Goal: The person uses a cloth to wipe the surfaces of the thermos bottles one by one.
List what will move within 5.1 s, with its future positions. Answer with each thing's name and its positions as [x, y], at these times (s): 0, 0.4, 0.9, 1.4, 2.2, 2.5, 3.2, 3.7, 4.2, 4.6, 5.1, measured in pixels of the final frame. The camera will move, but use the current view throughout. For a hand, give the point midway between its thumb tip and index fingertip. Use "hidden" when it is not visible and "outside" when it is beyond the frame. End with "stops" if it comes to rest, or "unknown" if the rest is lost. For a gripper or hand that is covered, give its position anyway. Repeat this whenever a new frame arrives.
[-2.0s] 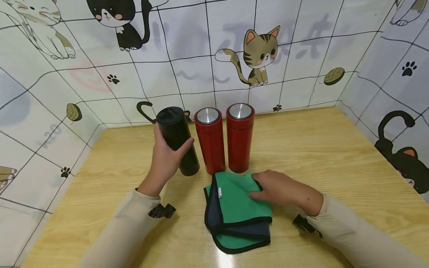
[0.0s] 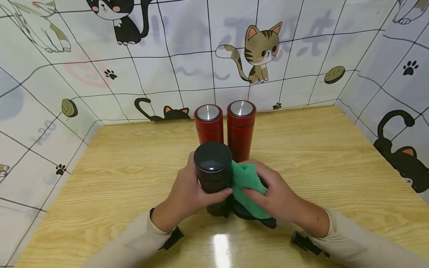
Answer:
green cloth with black trim: [249, 192] [247, 195] [247, 195] [247, 194] [247, 186] [247, 181] [246, 186] stops
right hand: [241, 178] [233, 189] [233, 190] [237, 185] [243, 177] [244, 175] [240, 180] stops

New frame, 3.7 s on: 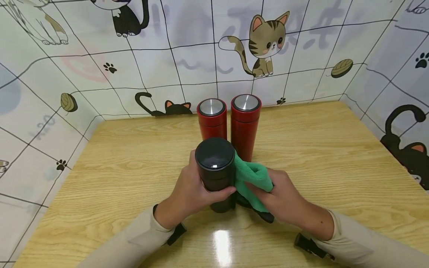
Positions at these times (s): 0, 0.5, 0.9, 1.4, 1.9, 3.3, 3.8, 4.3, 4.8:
black thermos bottle: [217, 176] [218, 175] [218, 175] [218, 176] [219, 178] [223, 179] stops
green cloth with black trim: [251, 183] [253, 184] [253, 183] [254, 183] [255, 184] [259, 181] stops
left hand: [224, 170] [225, 170] [224, 170] [225, 170] [221, 169] [224, 172] [227, 173] stops
right hand: [245, 175] [246, 176] [246, 175] [247, 176] [250, 178] [252, 173] stops

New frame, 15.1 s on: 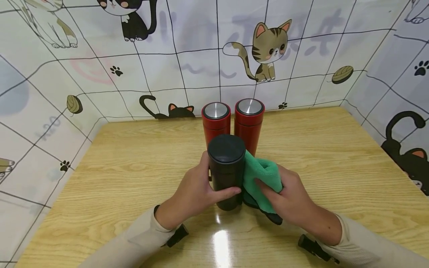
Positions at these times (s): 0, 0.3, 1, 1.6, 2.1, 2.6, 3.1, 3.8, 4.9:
black thermos bottle: [227, 173] [225, 174] [225, 174] [224, 173] [221, 177] [216, 184] [209, 185] [208, 185] [211, 189]
green cloth with black trim: [261, 185] [259, 189] [258, 191] [259, 188] [260, 184] [264, 176] [260, 175] [260, 174] [255, 175]
left hand: [233, 173] [235, 171] [235, 170] [232, 171] [233, 172] [230, 177] [226, 179] [226, 179] [228, 183]
right hand: [256, 173] [253, 175] [252, 175] [253, 176] [261, 169] [268, 167] [261, 174] [261, 170] [263, 178]

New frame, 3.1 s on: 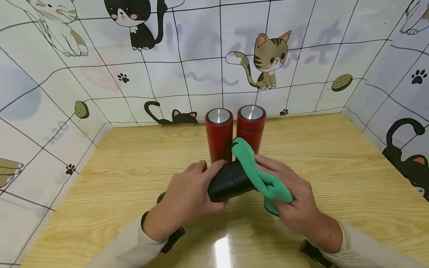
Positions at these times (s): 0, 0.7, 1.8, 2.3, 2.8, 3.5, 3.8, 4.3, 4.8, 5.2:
black thermos bottle: [211, 188] [211, 188] [214, 192] [216, 188] [221, 185] [195, 170] [192, 172] [188, 168] [180, 152] [178, 149]
green cloth with black trim: [262, 177] [262, 177] [257, 177] [266, 178] [253, 210] [249, 208] [249, 202] stops
left hand: [228, 182] [229, 182] [231, 186] [233, 181] [236, 180] [209, 165] [209, 167] [205, 163] [191, 148] [186, 143]
right hand: [263, 176] [262, 173] [264, 180] [269, 168] [249, 187] [248, 182] [252, 178] stops

